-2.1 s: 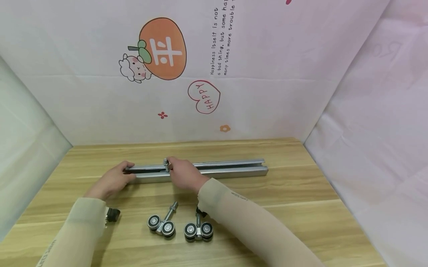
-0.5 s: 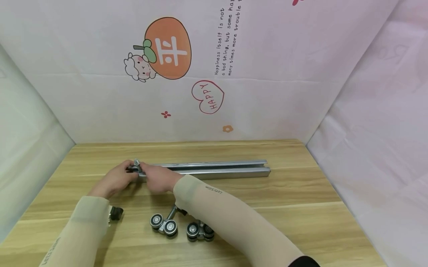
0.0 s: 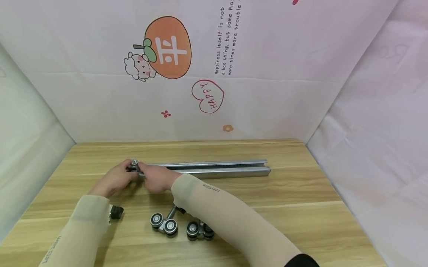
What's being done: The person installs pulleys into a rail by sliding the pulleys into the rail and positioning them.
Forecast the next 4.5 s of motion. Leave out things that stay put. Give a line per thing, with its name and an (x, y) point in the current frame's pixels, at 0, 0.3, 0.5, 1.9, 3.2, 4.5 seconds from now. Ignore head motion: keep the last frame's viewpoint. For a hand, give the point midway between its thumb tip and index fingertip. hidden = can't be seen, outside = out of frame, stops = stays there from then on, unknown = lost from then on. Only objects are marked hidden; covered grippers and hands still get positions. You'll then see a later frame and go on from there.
right hand: (145, 170) (146, 170) (147, 172) (196, 191) (205, 195) (205, 206)

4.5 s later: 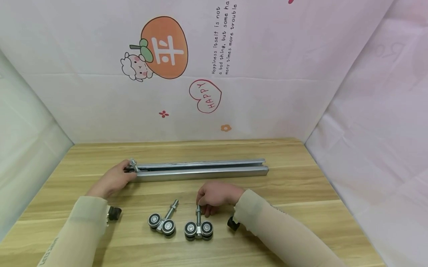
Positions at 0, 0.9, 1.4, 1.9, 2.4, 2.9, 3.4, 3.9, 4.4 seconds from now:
metal four-wheel pulley with bolt: (199, 228) (198, 230) (198, 230) (198, 229) (201, 223) (204, 217) (205, 215) (208, 212) (208, 208)
right hand: (203, 206) (200, 209) (197, 210) (197, 208) (201, 202) (204, 196) (206, 193) (209, 190) (210, 192)

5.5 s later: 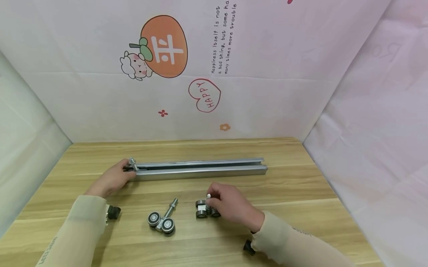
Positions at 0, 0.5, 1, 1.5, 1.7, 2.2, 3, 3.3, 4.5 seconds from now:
metal four-wheel pulley with bolt: (205, 208) (206, 210) (210, 209) (221, 205) (225, 203) (231, 200) (238, 195) (242, 194) (255, 187)
right hand: (211, 200) (212, 202) (217, 201) (229, 196) (233, 194) (239, 190) (247, 185) (251, 184) (265, 175)

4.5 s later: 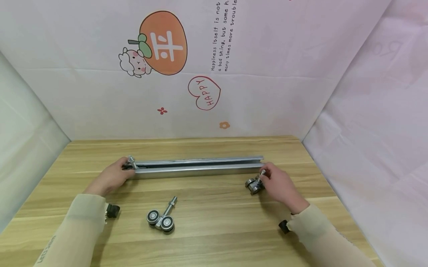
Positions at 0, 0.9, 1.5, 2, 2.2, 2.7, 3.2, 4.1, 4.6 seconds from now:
metal four-wheel pulley with bolt: (255, 185) (268, 178) (278, 172) (281, 168) (280, 166) (274, 164) (273, 163) (269, 162) (266, 162)
right hand: (265, 173) (279, 167) (289, 161) (293, 158) (293, 156) (287, 153) (283, 153) (274, 153) (272, 153)

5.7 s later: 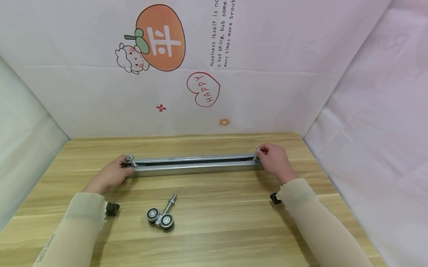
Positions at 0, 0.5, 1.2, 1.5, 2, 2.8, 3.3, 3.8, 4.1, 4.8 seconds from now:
metal four-wheel pulley with bolt: (256, 156) (247, 156) (235, 157) (228, 157) (222, 157) (212, 157) (207, 157) (204, 157) stops
right hand: (262, 151) (253, 152) (239, 153) (232, 153) (226, 153) (216, 154) (211, 154) (209, 154) stops

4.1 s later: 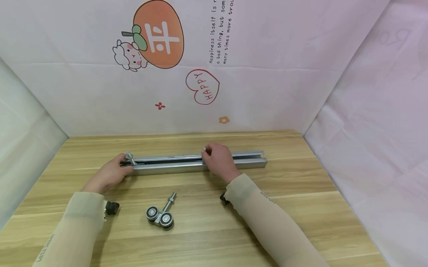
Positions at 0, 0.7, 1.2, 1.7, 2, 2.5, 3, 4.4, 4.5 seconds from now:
right hand: (208, 152) (207, 153) (207, 150) (198, 146) (184, 167) (181, 182) (180, 191) (173, 198) (173, 198)

